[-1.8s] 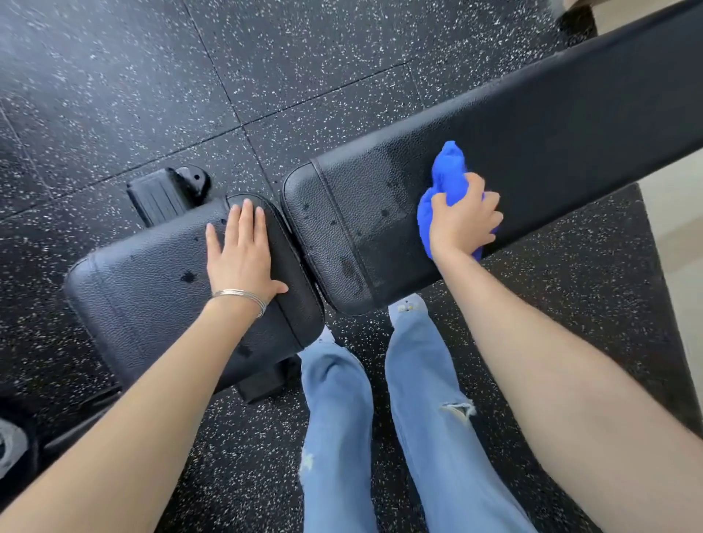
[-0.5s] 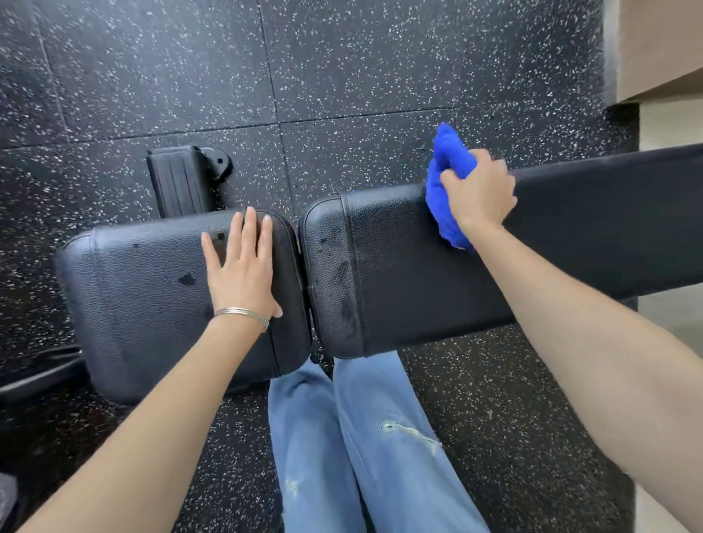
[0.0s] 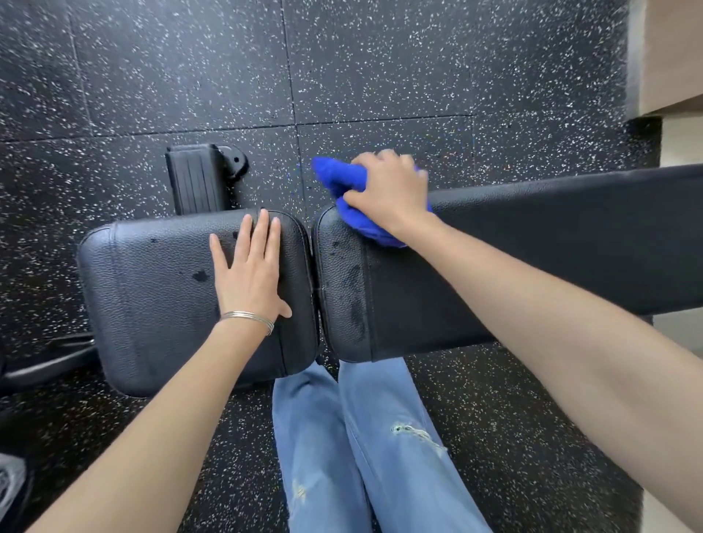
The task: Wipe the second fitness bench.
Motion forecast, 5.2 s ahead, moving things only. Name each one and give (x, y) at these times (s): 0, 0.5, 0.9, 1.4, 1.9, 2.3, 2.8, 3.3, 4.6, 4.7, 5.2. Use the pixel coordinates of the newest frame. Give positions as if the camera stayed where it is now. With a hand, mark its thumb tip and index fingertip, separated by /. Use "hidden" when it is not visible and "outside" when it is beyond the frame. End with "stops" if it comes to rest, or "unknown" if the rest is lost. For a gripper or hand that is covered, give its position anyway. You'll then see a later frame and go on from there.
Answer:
blue towel: (362, 201) (343, 224) (356, 346) (355, 224) (369, 328) (349, 223) (360, 326) (261, 239) (260, 267) (253, 225) (254, 312)
left hand: (289, 316)/(268, 217) (287, 316)/(264, 219) (287, 314)/(266, 237) (280, 340)/(269, 261) (282, 338)/(268, 262) (279, 339)/(268, 262) (257, 360)/(255, 298) (174, 367)/(120, 296) stops
right hand: (352, 188)/(359, 162) (320, 226)/(333, 196) (342, 358)/(343, 339) (336, 222)/(348, 196) (356, 330)/(359, 307) (328, 220)/(342, 191) (348, 343)/(342, 322) (235, 247)/(250, 213) (243, 259)/(257, 233) (231, 210)/(249, 184) (250, 327)/(241, 301)

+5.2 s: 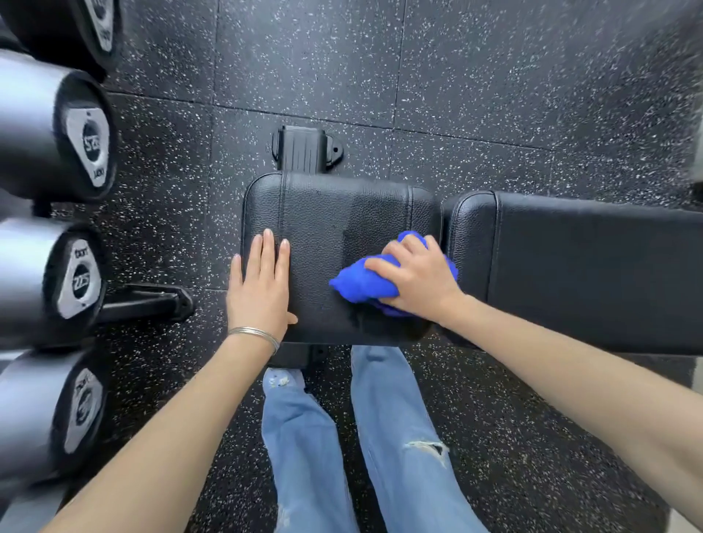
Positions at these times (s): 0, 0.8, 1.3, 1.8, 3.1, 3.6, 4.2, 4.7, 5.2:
blue towel: (389, 276) (356, 277) (300, 238) (398, 323) (289, 191) (332, 268) (408, 308) (398, 180) (457, 207)
left hand: (298, 316)/(280, 234) (273, 330)/(250, 270) (237, 332)/(227, 277) (234, 352)/(243, 300) (239, 325)/(213, 276) (252, 280)/(230, 235) (302, 278)/(241, 232) (299, 280)/(240, 234) (312, 277)/(288, 213)
right hand: (382, 290)/(379, 264) (343, 297)/(336, 279) (274, 241)/(288, 213) (378, 334)/(382, 314) (267, 191)/(279, 164) (320, 281)/(317, 257) (392, 308)/(397, 293) (384, 167)/(389, 151) (443, 206)/(454, 186)

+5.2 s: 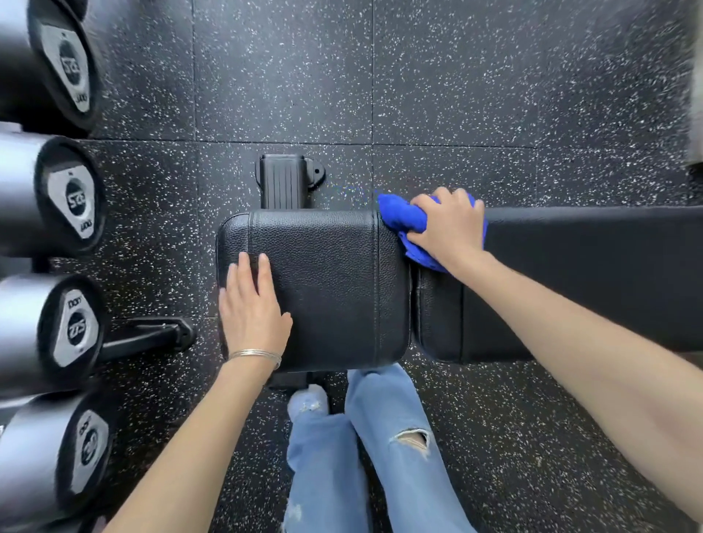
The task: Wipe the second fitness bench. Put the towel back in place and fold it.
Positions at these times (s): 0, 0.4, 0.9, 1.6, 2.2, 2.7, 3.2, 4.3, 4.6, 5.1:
blue towel: (423, 227) (429, 346) (524, 476) hidden hidden hidden hidden hidden hidden hidden
left hand: (286, 309)/(256, 252) (313, 350)/(324, 298) (336, 485)/(334, 401) unknown
right hand: (409, 228)/(419, 207) (414, 362)/(425, 341) (494, 478)/(504, 434) unknown

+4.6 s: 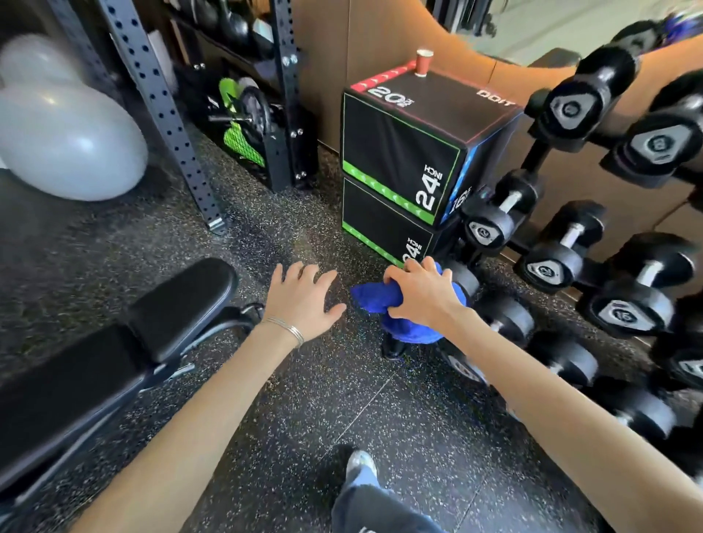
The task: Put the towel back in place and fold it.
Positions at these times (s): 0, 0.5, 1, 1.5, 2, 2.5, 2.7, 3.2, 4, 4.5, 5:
blue towel: (404, 304) (389, 238) (362, 184) (371, 162) (408, 124) (425, 113) (427, 106) (428, 102) (433, 113) (436, 111) (442, 100)
left hand: (344, 301)/(333, 265) (339, 233)/(332, 204) (325, 171)/(326, 151) (335, 150)/(338, 134) (380, 113)/(381, 100) (401, 101)/(404, 91) (404, 92)/(408, 85) (407, 92)/(411, 87) (419, 98)/(429, 100) (430, 101)/(433, 100) (441, 86)/(447, 88)
right hand: (390, 308)/(389, 281) (377, 241)/(378, 221) (352, 184)/(357, 166) (363, 161)/(368, 149) (400, 123)/(404, 113) (417, 112)/(422, 104) (420, 105)/(425, 99) (420, 101)/(428, 96) (445, 109)/(448, 110) (451, 105)/(449, 104) (446, 97)/(447, 98)

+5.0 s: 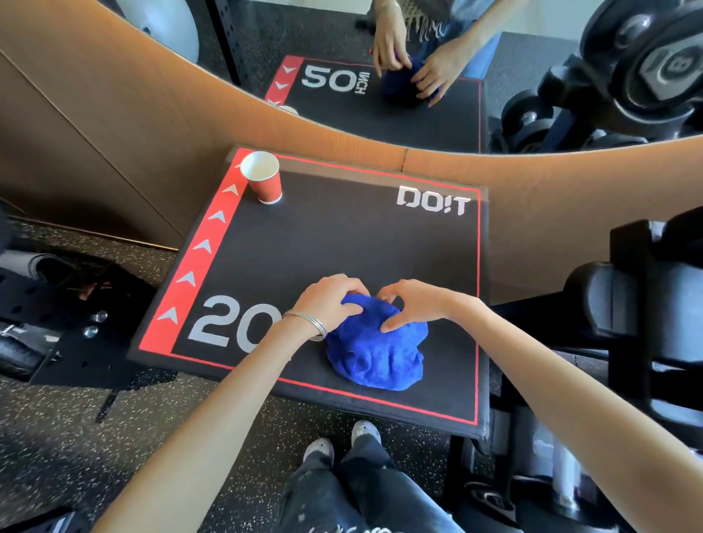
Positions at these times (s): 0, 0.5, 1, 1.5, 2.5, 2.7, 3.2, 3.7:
blue towel: (376, 342) (374, 291) (364, 259) (366, 295) (362, 294) (359, 291) (381, 273) (425, 224)
left hand: (356, 305)/(367, 298) (341, 270)/(348, 260) (333, 273)/(342, 267) (342, 279)/(358, 272) (314, 247)/(315, 242) (341, 287)/(351, 269) (362, 292)/(374, 261) (411, 235)/(418, 222)
right hand: (381, 330)/(376, 312) (406, 272)/(391, 260) (400, 283)/(387, 265) (393, 280)/(383, 273) (415, 253)/(406, 246) (386, 288)/(374, 275) (391, 321)/(395, 289) (435, 242)/(435, 217)

